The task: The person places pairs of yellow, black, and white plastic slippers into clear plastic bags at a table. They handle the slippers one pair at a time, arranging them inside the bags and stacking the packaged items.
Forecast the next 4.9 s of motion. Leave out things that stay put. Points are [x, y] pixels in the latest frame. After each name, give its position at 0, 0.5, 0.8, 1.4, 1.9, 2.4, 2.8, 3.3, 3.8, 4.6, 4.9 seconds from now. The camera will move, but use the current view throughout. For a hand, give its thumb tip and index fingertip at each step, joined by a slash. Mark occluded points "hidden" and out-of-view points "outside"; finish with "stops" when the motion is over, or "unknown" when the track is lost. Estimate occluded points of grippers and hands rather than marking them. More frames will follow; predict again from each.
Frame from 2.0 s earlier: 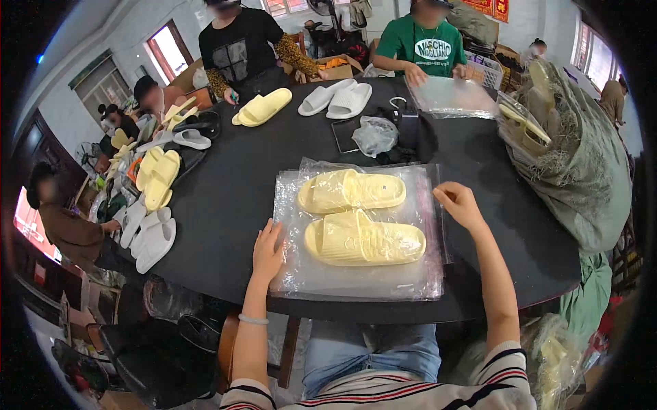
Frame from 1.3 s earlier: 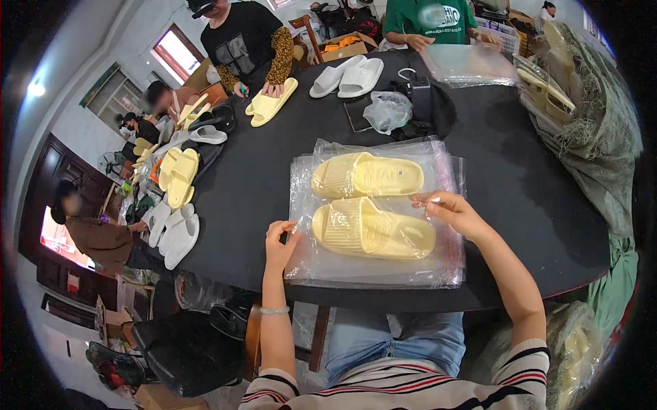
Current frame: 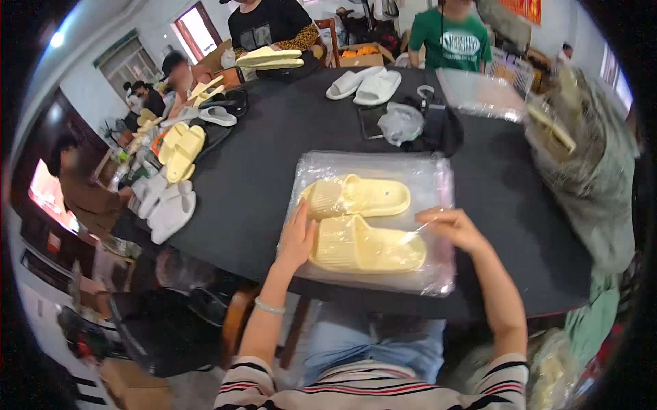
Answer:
pair of yellow slippers: [361, 222] [354, 220] [358, 213] [497, 190] [333, 218] [342, 217] [353, 213] [276, 195] [235, 197] [206, 186] [210, 184]
left hand: [313, 222]/[305, 202] [320, 222]/[309, 200] [318, 220]/[307, 200] [339, 233]/[317, 207] [302, 214]/[296, 199] [310, 223]/[301, 204] [361, 224]/[352, 201] [268, 194]/[269, 185] [254, 234]/[238, 217] [238, 196]/[218, 184] [324, 206]/[315, 184]
right hand: [432, 228]/[421, 221] [368, 224]/[359, 196] [371, 214]/[361, 196] [510, 192]/[512, 172] [362, 205]/[366, 189] [407, 214]/[405, 198] [405, 216]/[404, 202] [405, 221]/[405, 204] [406, 221]/[405, 202] [397, 224]/[399, 203] [404, 218]/[406, 193]

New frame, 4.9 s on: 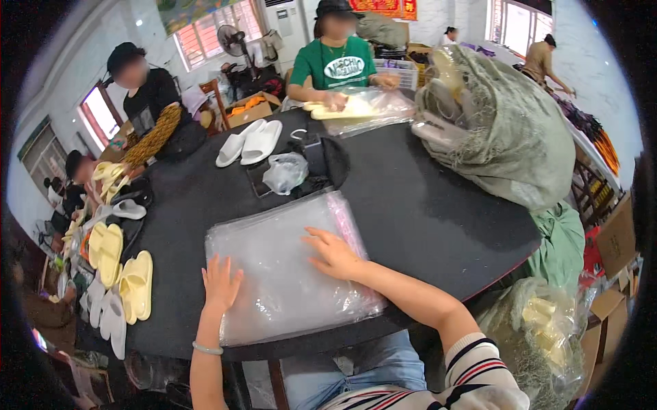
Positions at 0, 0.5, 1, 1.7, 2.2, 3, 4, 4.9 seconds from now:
large green woven sack: [495, 128] [495, 128] [494, 122] [488, 129] [498, 140] [497, 141] [495, 134] [491, 142]
right hand: [312, 260]/[304, 238] [395, 174]/[394, 162] [519, 179]/[526, 161] [538, 194]/[554, 192] [523, 223]/[538, 218] [536, 231]/[546, 227] [560, 156]/[573, 141] [551, 206]/[547, 206]

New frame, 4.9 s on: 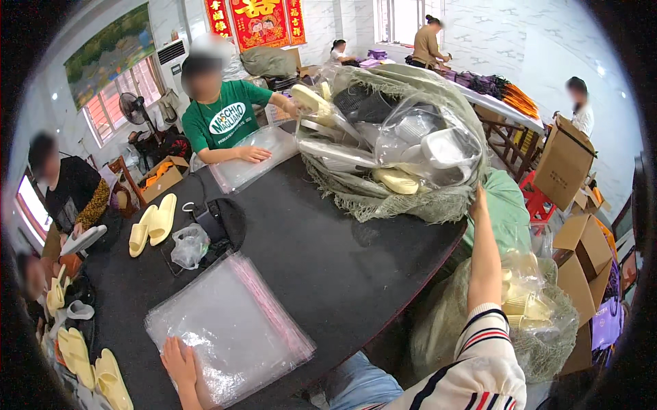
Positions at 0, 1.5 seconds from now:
large green woven sack: [393, 143] [376, 153]
bagged pair of white slippers: [429, 141] [338, 147]
right hand: [476, 182]/[472, 182] [371, 127]/[370, 124]

